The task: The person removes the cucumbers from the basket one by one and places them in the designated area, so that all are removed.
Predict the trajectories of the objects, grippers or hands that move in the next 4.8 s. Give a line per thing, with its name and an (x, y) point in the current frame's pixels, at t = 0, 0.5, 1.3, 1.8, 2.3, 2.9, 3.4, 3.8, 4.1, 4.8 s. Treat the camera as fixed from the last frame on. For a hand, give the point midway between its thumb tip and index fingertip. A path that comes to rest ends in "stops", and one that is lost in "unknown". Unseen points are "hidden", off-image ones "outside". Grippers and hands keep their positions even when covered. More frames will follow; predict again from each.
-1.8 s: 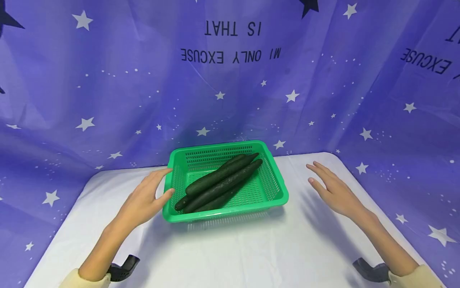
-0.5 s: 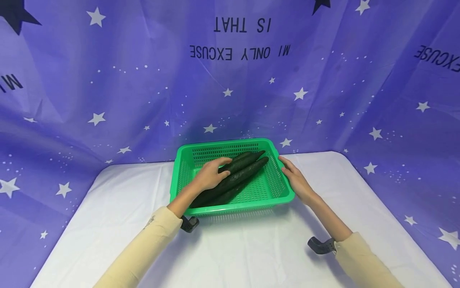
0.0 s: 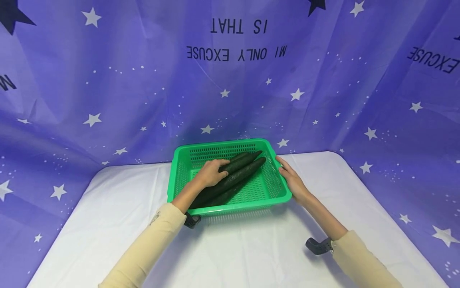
dark green cucumber: (224, 170) (223, 171) (209, 160) (172, 164) (152, 185) (155, 197) (156, 203) (159, 203) (161, 202) (166, 198)
left hand: (228, 168) (229, 169) (209, 156) (171, 159) (149, 174) (153, 188) (153, 194) (156, 194) (158, 194) (152, 190)

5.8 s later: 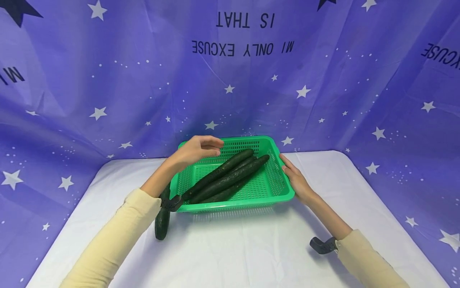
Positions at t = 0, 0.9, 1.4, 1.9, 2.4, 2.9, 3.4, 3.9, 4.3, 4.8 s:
dark green cucumber: (229, 180) (229, 180) (229, 180) (230, 176) (229, 172) (223, 152) (195, 146) (167, 163) (152, 181) (148, 196)
left hand: (221, 149) (241, 167) (242, 172) (240, 169) (240, 163) (232, 143) (203, 133) (170, 148) (154, 164) (149, 178)

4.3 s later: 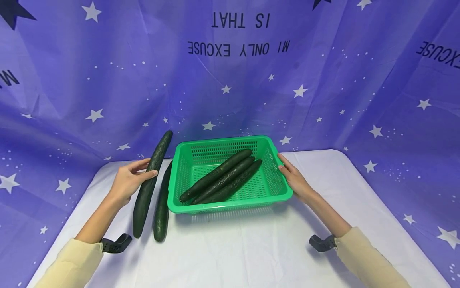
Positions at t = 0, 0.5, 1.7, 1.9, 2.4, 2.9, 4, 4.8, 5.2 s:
dark green cucumber: (149, 182) (145, 198) (149, 205) stops
left hand: (151, 165) (147, 179) (153, 188) (151, 188) (147, 180) (166, 153) (225, 155) (225, 164) (225, 162)

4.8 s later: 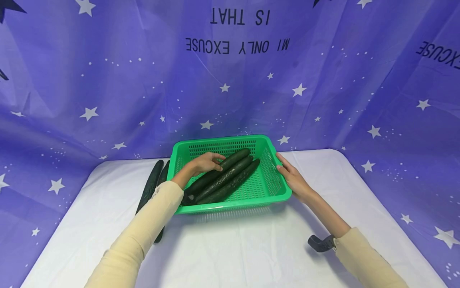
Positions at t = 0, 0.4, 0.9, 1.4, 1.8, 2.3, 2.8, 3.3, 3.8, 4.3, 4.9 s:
dark green cucumber: (214, 172) (214, 171) (211, 159) (191, 154) (173, 161) (144, 172) (124, 192) (129, 201) (132, 205) stops
left hand: (223, 164) (223, 162) (221, 151) (201, 142) (184, 147) (150, 157) (128, 176) (130, 186) (134, 192) stops

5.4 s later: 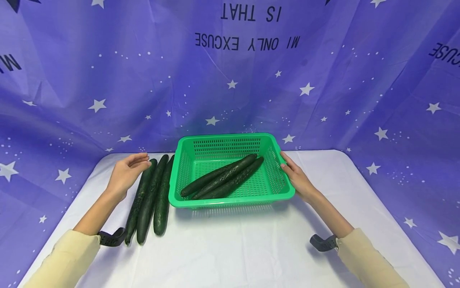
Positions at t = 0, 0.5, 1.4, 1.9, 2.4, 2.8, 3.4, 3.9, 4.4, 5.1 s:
dark green cucumber: (218, 172) (218, 172) (218, 172) (218, 172) (219, 171) (219, 170) (217, 159) (210, 137) (188, 131) (140, 158)
left hand: (147, 158) (189, 137) (228, 156) (226, 166) (226, 167) (228, 164) (228, 152) (219, 125) (191, 116) (142, 142)

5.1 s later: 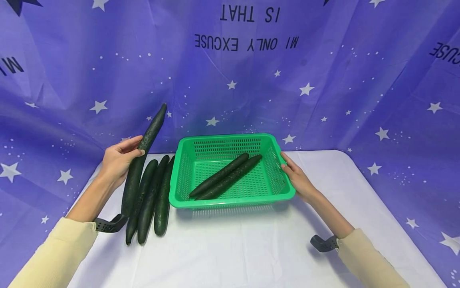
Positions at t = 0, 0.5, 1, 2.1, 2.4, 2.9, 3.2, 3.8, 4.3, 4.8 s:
dark green cucumber: (139, 158) (126, 186) (125, 196) stops
left hand: (142, 143) (131, 168) (132, 178) (130, 180) (127, 176) (143, 147) (168, 136) (212, 143) (226, 155) (228, 167)

